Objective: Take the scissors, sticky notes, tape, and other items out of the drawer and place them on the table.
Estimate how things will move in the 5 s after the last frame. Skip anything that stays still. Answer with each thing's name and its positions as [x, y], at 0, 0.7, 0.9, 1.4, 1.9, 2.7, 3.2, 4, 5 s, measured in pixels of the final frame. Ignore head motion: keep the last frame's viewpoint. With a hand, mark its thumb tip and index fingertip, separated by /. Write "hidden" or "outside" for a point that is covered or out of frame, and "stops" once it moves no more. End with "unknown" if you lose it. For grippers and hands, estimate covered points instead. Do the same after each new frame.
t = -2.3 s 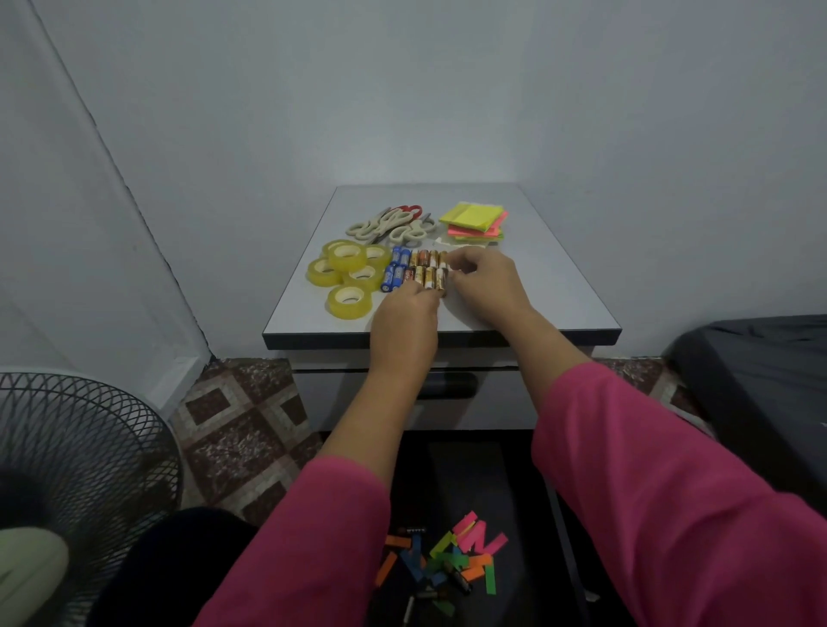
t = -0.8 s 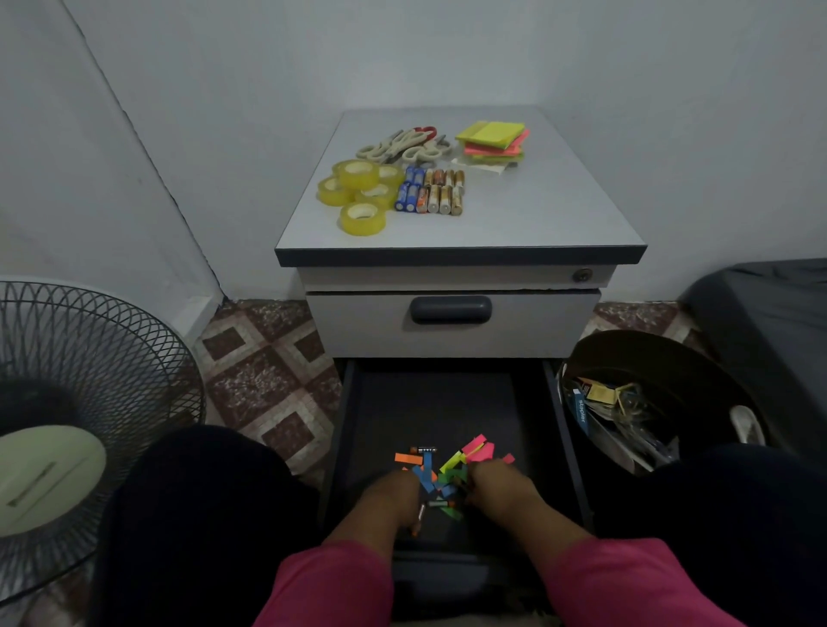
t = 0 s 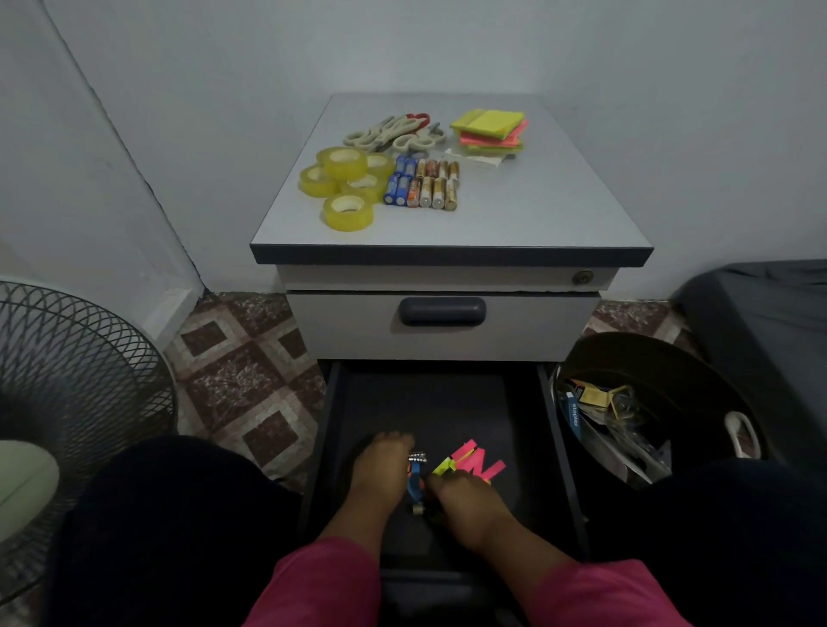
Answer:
silver and orange batteries: [417, 458] [415, 398] [407, 313] [400, 212] [397, 214] [388, 214] stops
black batteries: hidden [427, 421] [438, 340] [420, 201] [417, 212] [408, 213] stops
left hand: [402, 454]/[408, 448] [399, 403]/[405, 409] [389, 332]/[389, 313] [380, 214]/[383, 220] [383, 221]/[383, 232] [378, 215]/[369, 216] [374, 214]/[368, 223] [376, 226]/[373, 234] [399, 513]/[376, 461]
right hand: [432, 500]/[429, 481] [433, 439]/[426, 420] [442, 359]/[434, 338] [413, 213]/[418, 228] [406, 216]/[422, 212] [408, 224]/[415, 222] [402, 226]/[411, 223] [416, 230]/[418, 234] [467, 516]/[495, 468]

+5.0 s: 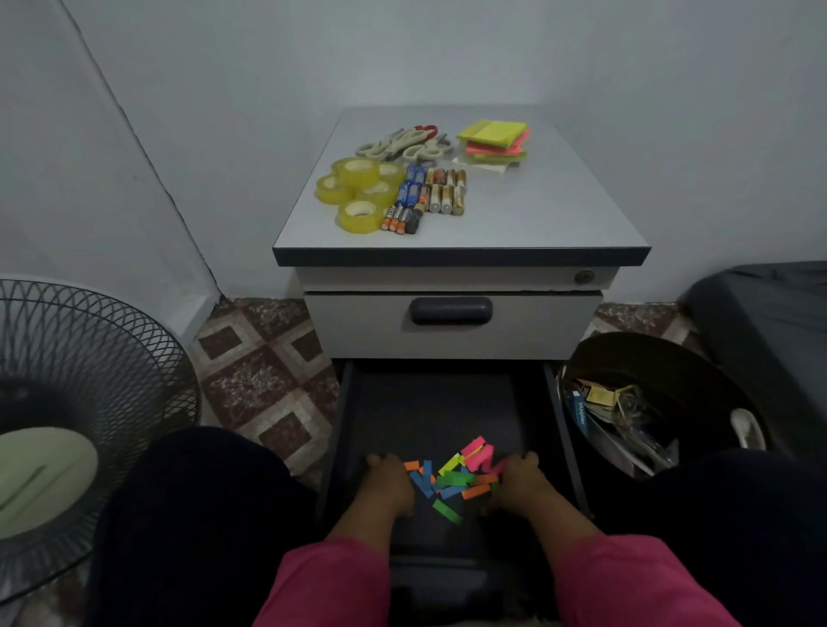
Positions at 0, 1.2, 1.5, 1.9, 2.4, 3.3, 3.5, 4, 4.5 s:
orange, blue, green and pink sticky flags: [455, 473] [449, 468] [448, 467] [450, 464] [456, 447] [530, 206] [531, 214] [531, 214] [525, 206]
left hand: [411, 506]/[388, 456] [443, 489]/[437, 457] [438, 490]/[430, 459] [432, 483]/[430, 470] [437, 459]/[441, 451] [515, 193]/[516, 195] [512, 196]/[509, 183] [501, 212]/[516, 202] [504, 218]/[528, 197]
right hand: [476, 509]/[503, 464] [452, 495]/[455, 458] [457, 487]/[452, 472] [467, 478]/[467, 480] [480, 444]/[470, 438] [566, 193]/[561, 182] [568, 189]/[565, 177] [564, 219]/[547, 219] [555, 209]/[541, 218]

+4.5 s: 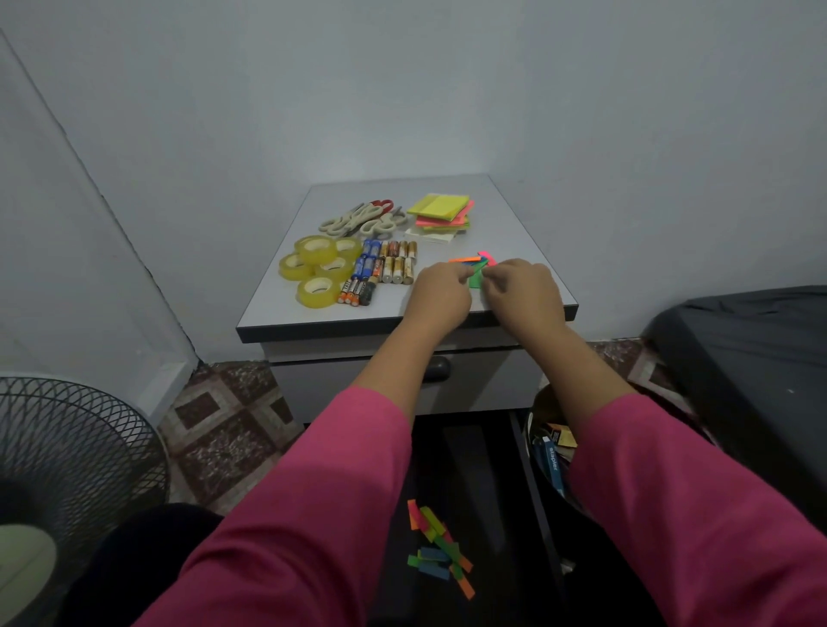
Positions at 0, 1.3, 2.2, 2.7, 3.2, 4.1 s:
pink and blue sticky flags: hidden [420, 528] [424, 531] [425, 532] [428, 544] [417, 482]
green, yellow and pink sticky flags: hidden [437, 530] [440, 531] [439, 527] [443, 526] [442, 485]
left hand: [449, 285]/[470, 265] [429, 556]/[422, 506] [418, 542]/[410, 525] [416, 541]/[414, 536] [422, 545]/[415, 538] [419, 496]/[418, 495]
right hand: [494, 274]/[485, 281] [442, 555]/[453, 520] [450, 535]/[447, 509] [453, 531]/[448, 530] [456, 534]/[457, 532] [447, 492]/[443, 489]

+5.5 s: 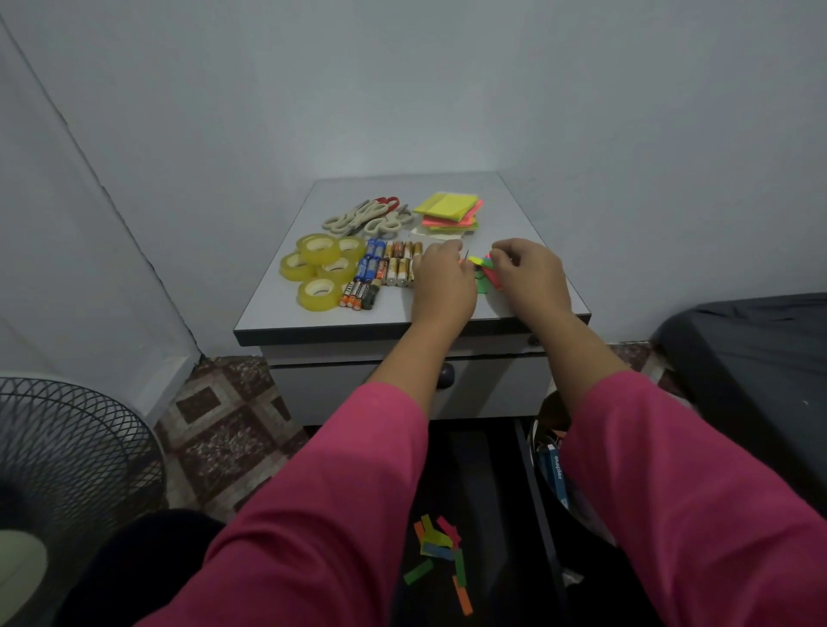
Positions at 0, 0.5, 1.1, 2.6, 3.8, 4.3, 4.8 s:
yellow and orange sticky flags: [424, 527] [424, 527] [424, 527] [429, 540] [423, 538] [426, 563] [436, 467]
blue, pink and green sticky flags: [445, 548] [445, 548] [445, 548] [445, 532] [457, 525] [460, 530] [452, 461]
left hand: [461, 254]/[455, 240] [439, 265]/[456, 245] [434, 394]/[454, 374] [426, 550]/[427, 508] [421, 543]/[421, 541] [400, 551]/[404, 534] [431, 486]/[431, 475]
right hand: [499, 249]/[491, 249] [506, 251]/[497, 252] [489, 376]/[482, 374] [460, 529]/[453, 527] [449, 518]/[461, 548] [455, 541]/[461, 544] [445, 478]/[444, 468]

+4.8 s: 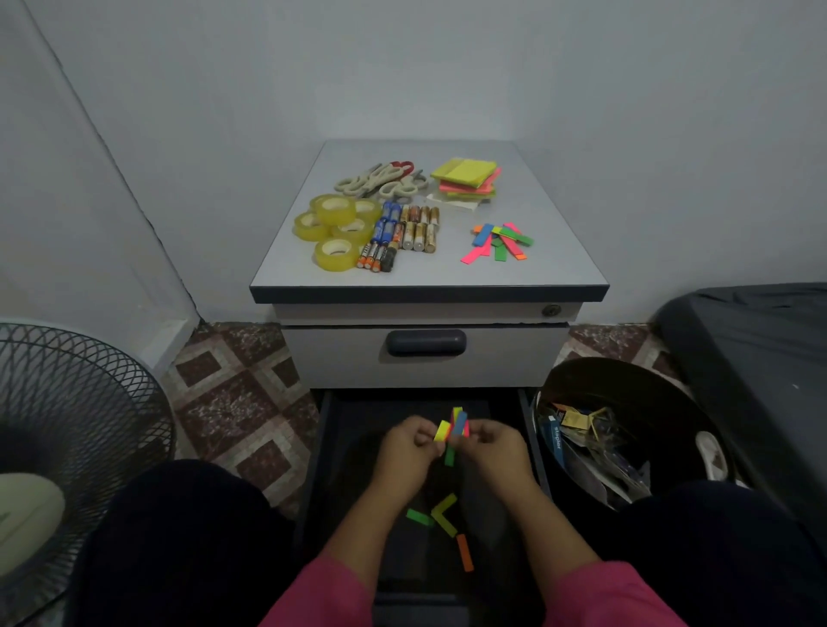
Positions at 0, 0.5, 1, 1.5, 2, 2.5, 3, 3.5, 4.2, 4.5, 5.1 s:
yellow and orange sticky flags: [442, 433] [484, 232] [491, 237] [492, 244] stops
blue, pink and green sticky flags: [459, 427] [528, 233] [509, 233] [514, 240] stops
green and yellow sticky flags: [426, 520] [426, 520] [426, 520] [426, 520] [425, 521] [432, 521] [432, 516] [442, 508] [439, 510] [437, 512] [444, 520]
orange and yellow sticky flag pair: [464, 551] [464, 551] [464, 551] [464, 551] [464, 551] [458, 516] stops
left hand: [438, 450]/[439, 439] [480, 240]/[484, 233] [473, 222]/[477, 210] [459, 320]/[476, 314] [417, 522]/[422, 489] [413, 518]/[417, 508] [415, 520]/[412, 507] [424, 518]/[428, 501] [426, 510]/[429, 506] [431, 511]/[432, 510] [435, 506]/[438, 515]
right hand: [452, 442]/[452, 433] [527, 237]/[525, 258] [529, 222]/[516, 222] [520, 327]/[509, 317] [468, 547]/[447, 478] [464, 522]/[457, 485] [466, 518]/[461, 495] [455, 507]/[454, 497] [453, 512]/[446, 494] [451, 510]/[448, 495] [467, 513]/[458, 505]

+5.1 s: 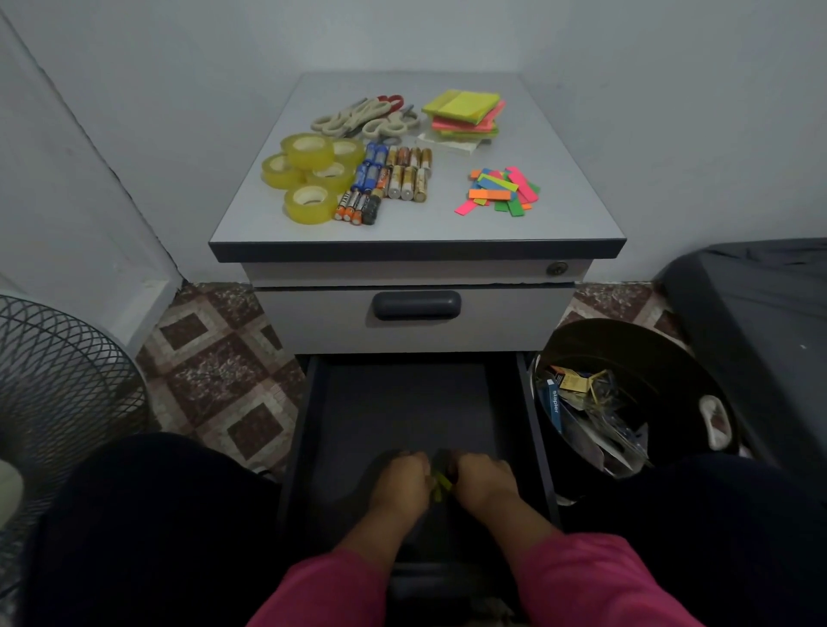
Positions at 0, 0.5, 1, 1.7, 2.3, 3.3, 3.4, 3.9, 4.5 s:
green and yellow sticky flags: [435, 487] [434, 481] [429, 491] [427, 471] [433, 467] [448, 359] [465, 312] [504, 137] [505, 142]
orange and yellow sticky flag pair: [446, 482] [446, 482] [446, 480] [445, 474] [456, 453] [464, 346] [482, 304] [512, 145] [503, 146]
left hand: [428, 472]/[430, 482] [424, 480]/[424, 466] [412, 477]/[411, 471] [418, 471]/[416, 474] [407, 469]/[425, 473] [442, 374]/[445, 372] [446, 331]/[452, 325] [464, 162]/[470, 175] [481, 165]/[481, 180]
right hand: [460, 479]/[451, 471] [458, 477]/[450, 469] [459, 477]/[453, 474] [454, 472]/[455, 479] [462, 457]/[463, 465] [466, 358]/[459, 362] [483, 317]/[477, 320] [526, 150]/[516, 158] [513, 171]/[498, 153]

